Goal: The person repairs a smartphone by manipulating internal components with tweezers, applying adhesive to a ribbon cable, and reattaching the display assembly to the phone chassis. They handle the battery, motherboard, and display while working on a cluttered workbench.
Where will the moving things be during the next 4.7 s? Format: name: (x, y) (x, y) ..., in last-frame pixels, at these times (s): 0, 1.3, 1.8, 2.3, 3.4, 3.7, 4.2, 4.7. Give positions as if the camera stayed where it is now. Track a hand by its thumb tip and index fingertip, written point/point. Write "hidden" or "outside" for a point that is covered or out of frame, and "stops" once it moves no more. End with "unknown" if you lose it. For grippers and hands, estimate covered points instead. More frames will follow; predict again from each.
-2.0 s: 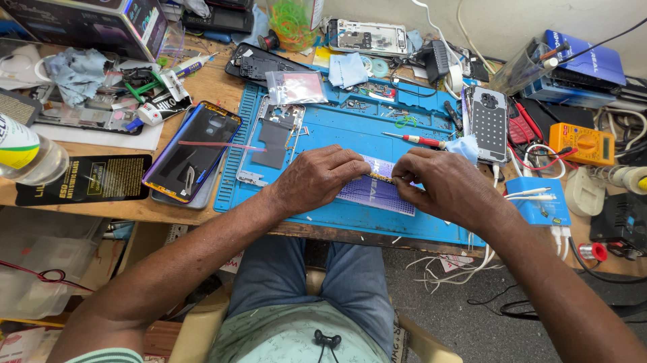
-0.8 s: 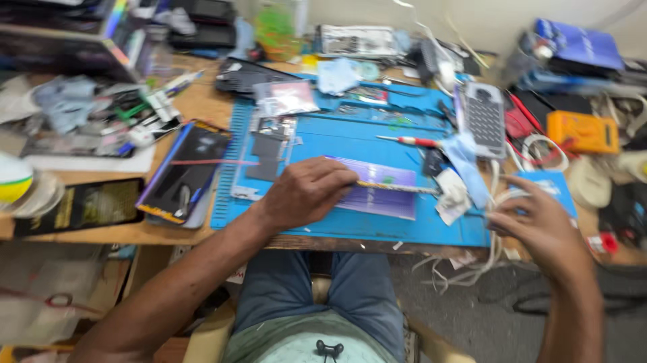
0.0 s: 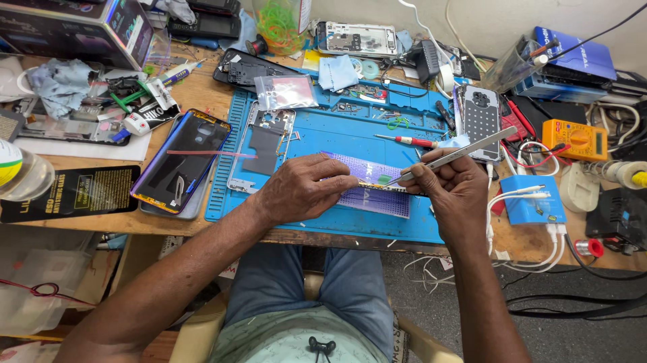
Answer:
opened smartphone with exposed battery: (382, 187) (371, 185) stops
long metal tweezers: (457, 154) (422, 182) (433, 192) (433, 194) (434, 204) (435, 196) stops
right hand: (416, 167)/(421, 159) (394, 184)/(406, 175) (391, 190)/(404, 182) (392, 191)/(404, 184) (388, 195)/(399, 189) (392, 190)/(404, 185) stops

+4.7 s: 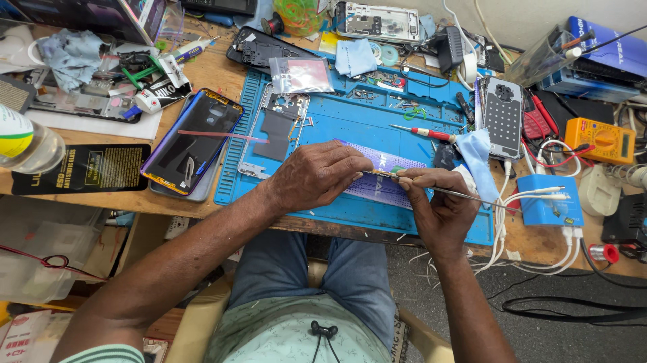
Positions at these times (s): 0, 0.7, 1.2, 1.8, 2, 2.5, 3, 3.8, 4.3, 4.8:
long metal tweezers: (454, 194) (454, 188) (466, 187) (468, 185) (470, 186) (472, 191) stops
right hand: (408, 182)/(419, 178) (408, 178)/(422, 174) (415, 178)/(430, 173) (414, 177)/(429, 172) (415, 176)/(430, 173) (418, 180)/(433, 177) stops

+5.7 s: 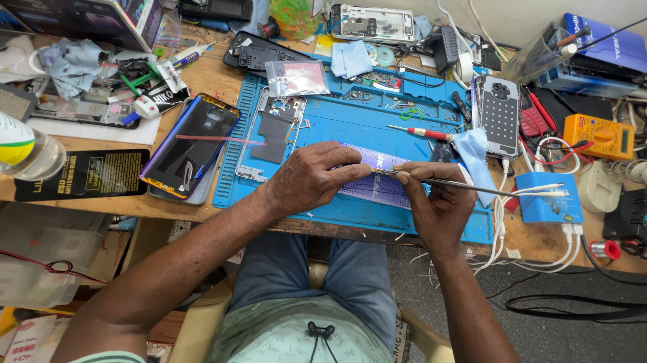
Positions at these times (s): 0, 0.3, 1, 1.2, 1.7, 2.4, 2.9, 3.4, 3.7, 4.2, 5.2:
long metal tweezers: (457, 185) (455, 183) (471, 185) (484, 187) (476, 188) (511, 162) (455, 212) stops
left hand: (344, 179)/(368, 167) (345, 177)/(368, 166) (346, 178)/(369, 165) (346, 178)/(369, 165) (348, 176)/(369, 166) (349, 176)/(368, 165) (348, 177)/(370, 167) (347, 175)/(366, 164) (346, 176)/(366, 165) (348, 175)/(365, 164) (352, 173)/(355, 161)
right hand: (403, 175)/(417, 170) (405, 175)/(417, 171) (418, 176)/(433, 173) (426, 173)/(442, 173) (422, 176)/(436, 175) (475, 182)/(485, 168) (401, 168)/(395, 157) (390, 170)/(385, 160) (391, 170)/(383, 162) (400, 171)/(389, 164) (383, 167)/(379, 163)

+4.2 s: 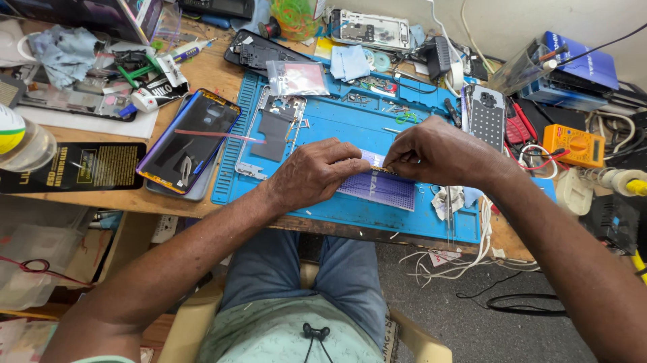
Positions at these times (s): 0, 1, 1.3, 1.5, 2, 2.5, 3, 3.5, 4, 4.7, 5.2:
opened smartphone with exposed battery: (384, 169) (373, 168) (377, 170) (375, 168) (385, 168) (386, 169) (385, 165) (396, 173) (405, 197) (404, 167) (399, 160)
left hand: (351, 173)/(368, 163) (355, 171)/(358, 159) (357, 172)/(359, 159) (356, 173)/(360, 160) (347, 172)/(368, 160) (347, 172)/(369, 162) (350, 170)/(369, 158) (363, 193)/(375, 171) (381, 197)/(386, 181) (408, 145)/(406, 124) (409, 138)/(410, 116)
right hand: (399, 171)/(388, 164) (383, 166)/(379, 163) (381, 165)/(376, 161) (382, 165)/(374, 161) (401, 167)/(393, 163) (400, 168)/(393, 162) (396, 172)/(390, 160) (413, 198)/(414, 178) (419, 211)/(422, 193) (433, 174)/(427, 166) (419, 165)/(417, 158)

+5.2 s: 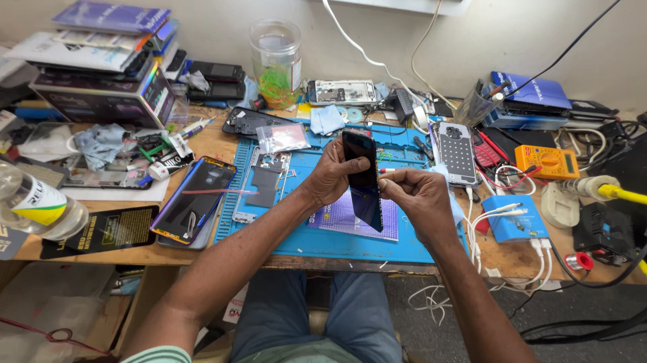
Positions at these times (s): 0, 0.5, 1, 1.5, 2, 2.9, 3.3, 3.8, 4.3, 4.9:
opened smartphone with exposed battery: (364, 182) (362, 182) (361, 183) (362, 182) (361, 181) (360, 182) (360, 182) (361, 182) (374, 178) (375, 192)
left hand: (366, 162)/(366, 145) (365, 163)/(364, 147) (366, 164)/(364, 146) (366, 165)/(364, 145) (365, 165)/(364, 145) (363, 164)/(363, 146) (363, 166)/(363, 146) (364, 166)/(362, 147) (345, 133)/(365, 121) (348, 169)/(353, 159)
right hand: (382, 183)/(380, 179) (381, 183)/(380, 178) (381, 183)/(379, 179) (381, 185)/(380, 179) (381, 184)/(379, 178) (382, 192)/(378, 175) (382, 185)/(379, 181) (381, 185)/(379, 180) (388, 196)/(389, 184) (396, 202)/(391, 190)

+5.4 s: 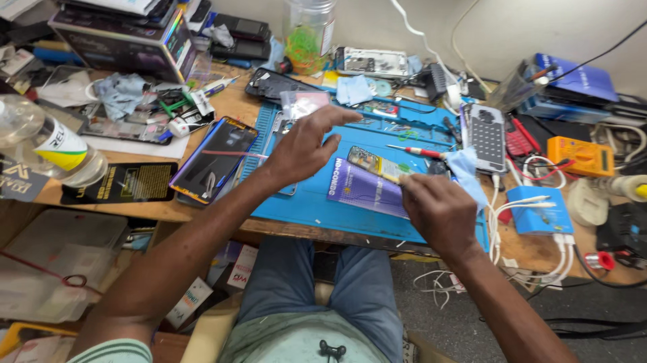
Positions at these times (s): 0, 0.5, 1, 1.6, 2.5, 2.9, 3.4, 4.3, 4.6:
opened smartphone with exposed battery: (386, 168) (374, 180) (367, 177) (359, 176) (365, 187) stops
silver phone midframe with black graphite sheet: (281, 131) (281, 131) (281, 131) (281, 131) (281, 131) (281, 131) (266, 150) (365, 165) (359, 172)
left hand: (338, 140)/(355, 119) (345, 212)/(349, 173) (341, 205)/(345, 167) (344, 194)/(346, 167) (274, 141)/(270, 122) (261, 112)/(262, 105) (270, 112)/(271, 101) (344, 157)/(348, 126) (333, 176)/(334, 145)
right hand: (405, 191)/(405, 178) (386, 213)/(379, 196) (376, 206)/(383, 174) (371, 202)/(378, 172) (389, 206)/(399, 179) (394, 203)/(404, 178) (388, 196)/(396, 172) (396, 199)/(391, 189) (386, 198)/(391, 192)

